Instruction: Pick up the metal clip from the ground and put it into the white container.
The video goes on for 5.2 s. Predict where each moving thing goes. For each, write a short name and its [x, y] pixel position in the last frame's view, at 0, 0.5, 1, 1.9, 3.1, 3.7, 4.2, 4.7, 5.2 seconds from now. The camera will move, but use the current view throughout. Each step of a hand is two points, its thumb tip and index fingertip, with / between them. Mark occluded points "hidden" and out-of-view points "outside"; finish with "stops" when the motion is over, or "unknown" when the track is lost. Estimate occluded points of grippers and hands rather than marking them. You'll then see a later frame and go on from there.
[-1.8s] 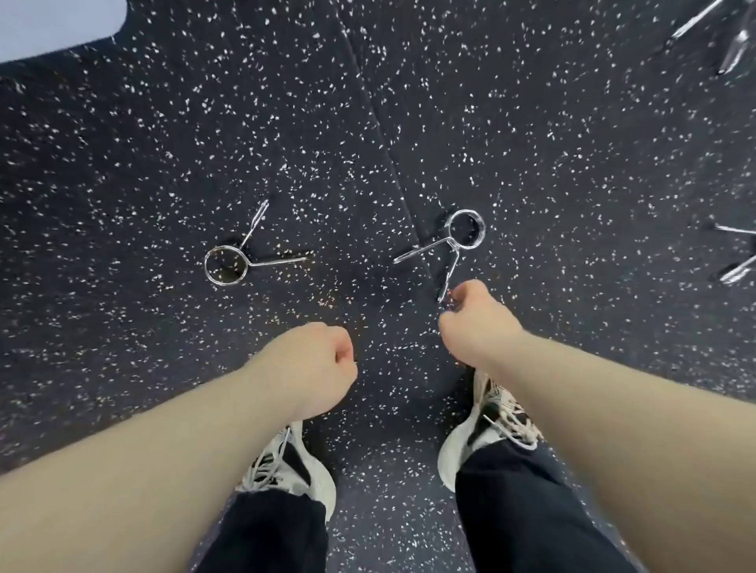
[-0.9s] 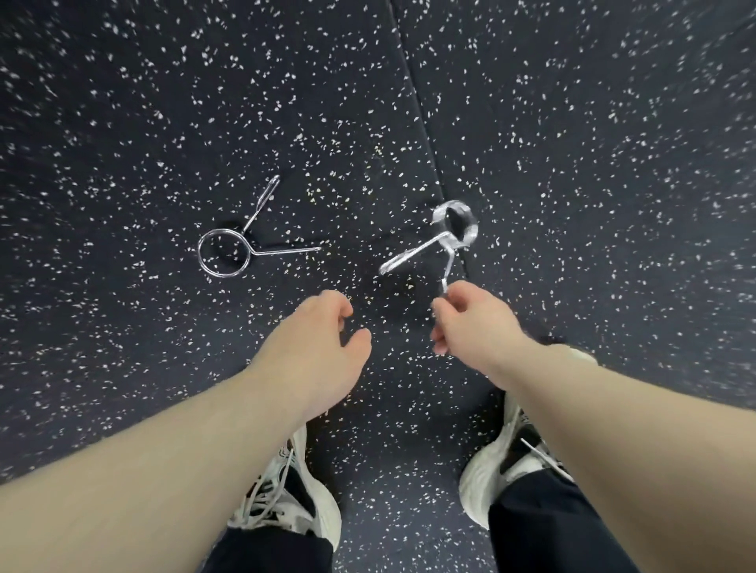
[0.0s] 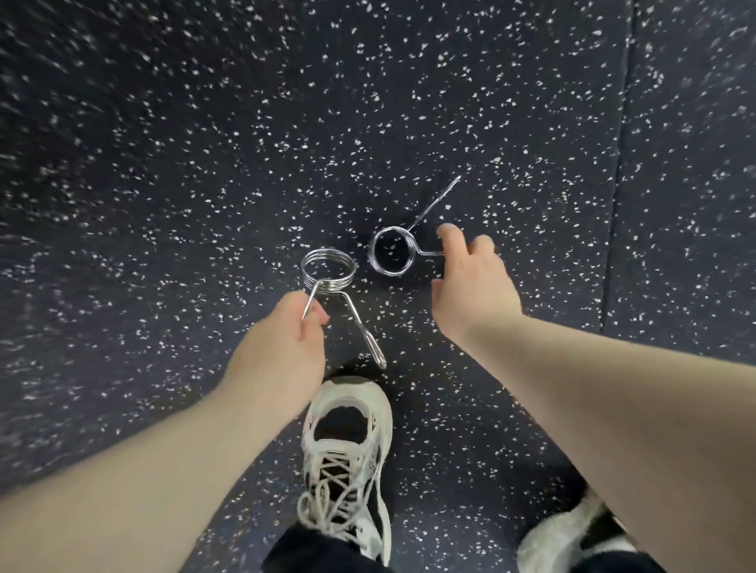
metal spring clip: [331, 288] [348, 284] [627, 228] outside hidden outside outside outside outside
metal spring clip: [412, 242] [441, 268] outside outside outside outside outside outside outside
left hand: [305, 307]/[326, 316] [325, 298]/[338, 312] [631, 209]/[583, 289] outside unknown
right hand: [447, 285]/[446, 234] [475, 269]/[469, 269] [734, 252]/outside outside outside outside outside outside outside

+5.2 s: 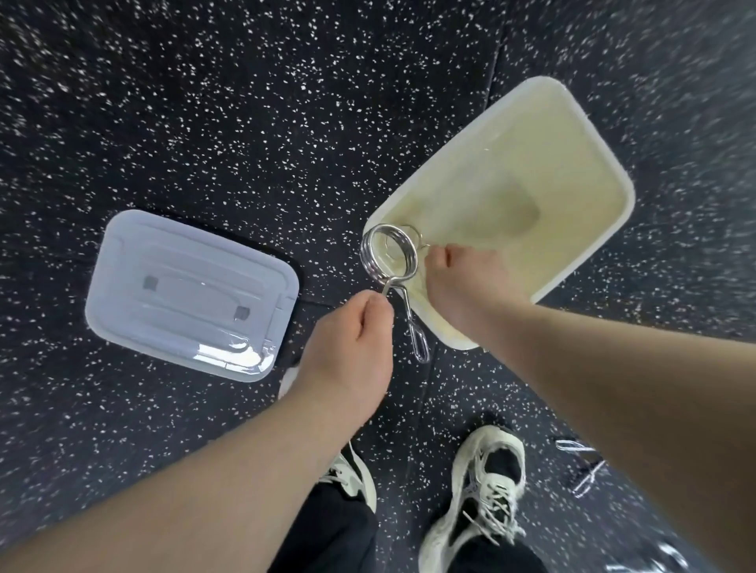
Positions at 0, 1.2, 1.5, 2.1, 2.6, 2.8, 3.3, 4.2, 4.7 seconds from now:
metal spring clip: [393, 278] [465, 232] [462, 221] [442, 223] [444, 233] [447, 224] [448, 212] [444, 230] [444, 230]
left hand: [379, 293]/[379, 336] [383, 284]/[381, 305] [406, 272]/[399, 299] [405, 277]/[406, 300] [405, 276]/[402, 303] [405, 276]/[401, 308] [405, 276]/[398, 311] [421, 296]/[417, 326] [487, 350]/[484, 370]
right hand: [442, 241]/[439, 276] [466, 258]/[486, 221] [466, 245]/[480, 205] [451, 242]/[460, 206] [448, 238]/[460, 211] [449, 229]/[465, 211] [442, 220]/[463, 202] [471, 238]/[481, 218] [644, 298]/[638, 294]

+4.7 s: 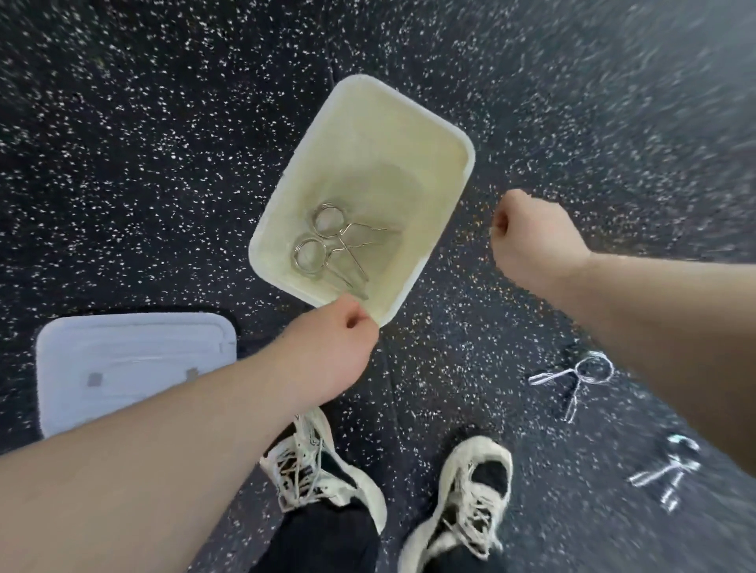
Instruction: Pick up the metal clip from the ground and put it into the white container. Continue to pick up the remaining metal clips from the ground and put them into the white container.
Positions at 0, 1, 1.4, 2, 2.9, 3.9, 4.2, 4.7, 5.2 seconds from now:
metal spring clip: [579, 372] [578, 372] [571, 367] [556, 403] [592, 408] [545, 383] [513, 357] [472, 298] [282, 213]
metal spring clip: [676, 463] [676, 463] [676, 463] [676, 463] [685, 467] [607, 403] [551, 399] [530, 356] [408, 217]
left hand: [372, 316]/[377, 335] [509, 397]/[512, 413] [504, 394]/[504, 411] [604, 418]/[566, 427] [599, 423]/[598, 441] [566, 410]/[544, 425] [539, 386]/[523, 410] [503, 317]/[495, 353] [300, 229]/[293, 273]
right hand: [506, 220]/[504, 218] [556, 368]/[556, 405] [554, 390]/[546, 395] [564, 433]/[552, 438] [645, 469]/[649, 482] [595, 412]/[599, 429] [555, 400]/[533, 404] [514, 351]/[514, 363] [409, 264]/[419, 223]

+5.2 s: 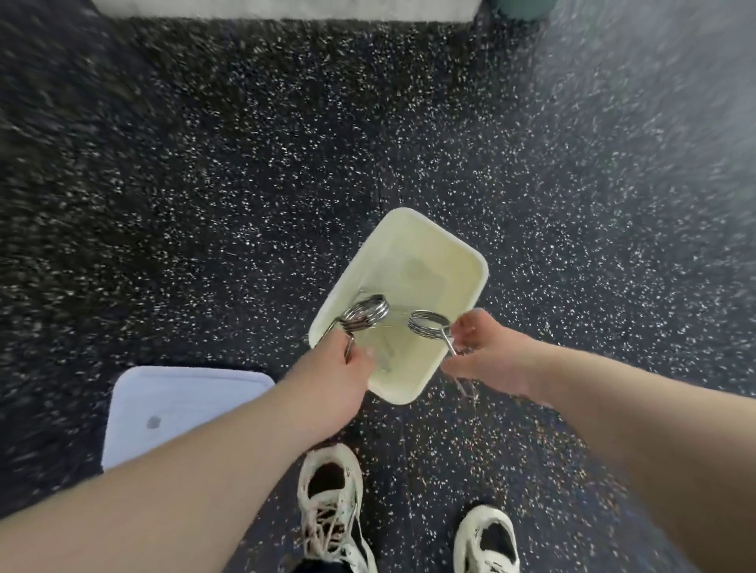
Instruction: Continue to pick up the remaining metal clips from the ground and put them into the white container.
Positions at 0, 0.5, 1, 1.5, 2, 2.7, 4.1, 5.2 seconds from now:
metal spring clip: [352, 321] [285, 315] [313, 283] [306, 293] [310, 304] [369, 263] [363, 303] [405, 267]
metal spring clip: [442, 332] [403, 301] [403, 284] [394, 286] [390, 286] stops
left hand: [370, 341]/[360, 370] [303, 326]/[304, 350] [333, 295]/[337, 308] [324, 307]/[324, 319] [327, 319]/[326, 333] [374, 285]/[380, 286] [346, 280]/[359, 307] [371, 347]/[378, 364]
right hand: [440, 366]/[447, 331] [409, 329]/[415, 285] [405, 309]/[414, 273] [398, 311]/[408, 275] [393, 311]/[404, 276] [393, 283]/[373, 292] [359, 312]/[370, 299] [399, 279]/[424, 255]

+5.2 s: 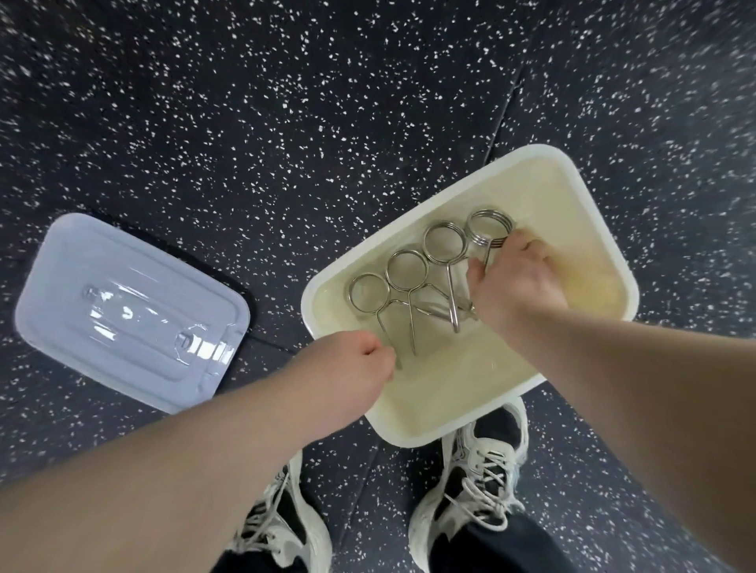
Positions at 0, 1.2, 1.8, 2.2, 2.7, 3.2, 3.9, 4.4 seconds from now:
left hand: [389, 348]/[388, 379] [393, 355]/[397, 379] [454, 482]/[408, 489] outside outside outside outside outside
right hand: [474, 255]/[525, 237] [485, 310]/[483, 277] [526, 423]/[523, 430] outside outside outside outside outside

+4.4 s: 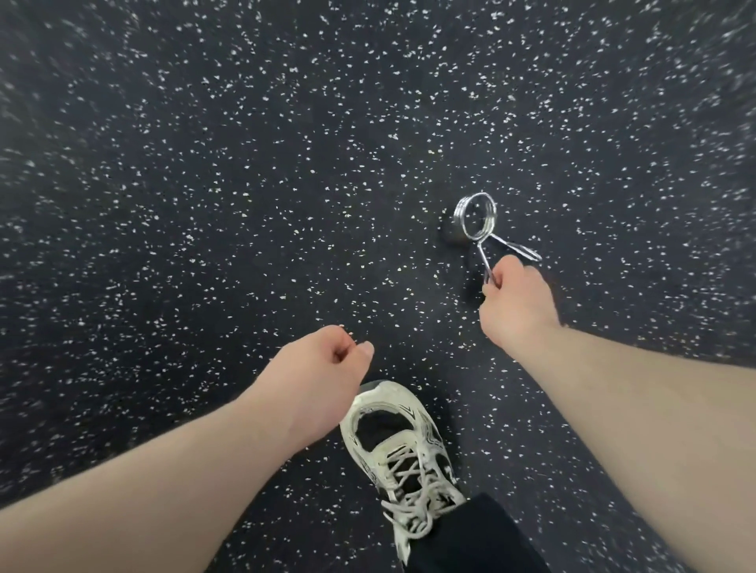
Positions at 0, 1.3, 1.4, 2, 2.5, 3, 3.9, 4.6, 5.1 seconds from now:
metal spring clip: [483, 235] outside outside outside outside outside outside outside outside
left hand: [369, 334]/[358, 370] outside outside outside outside outside outside outside outside
right hand: [500, 287]/[497, 284] outside outside outside outside outside outside outside outside

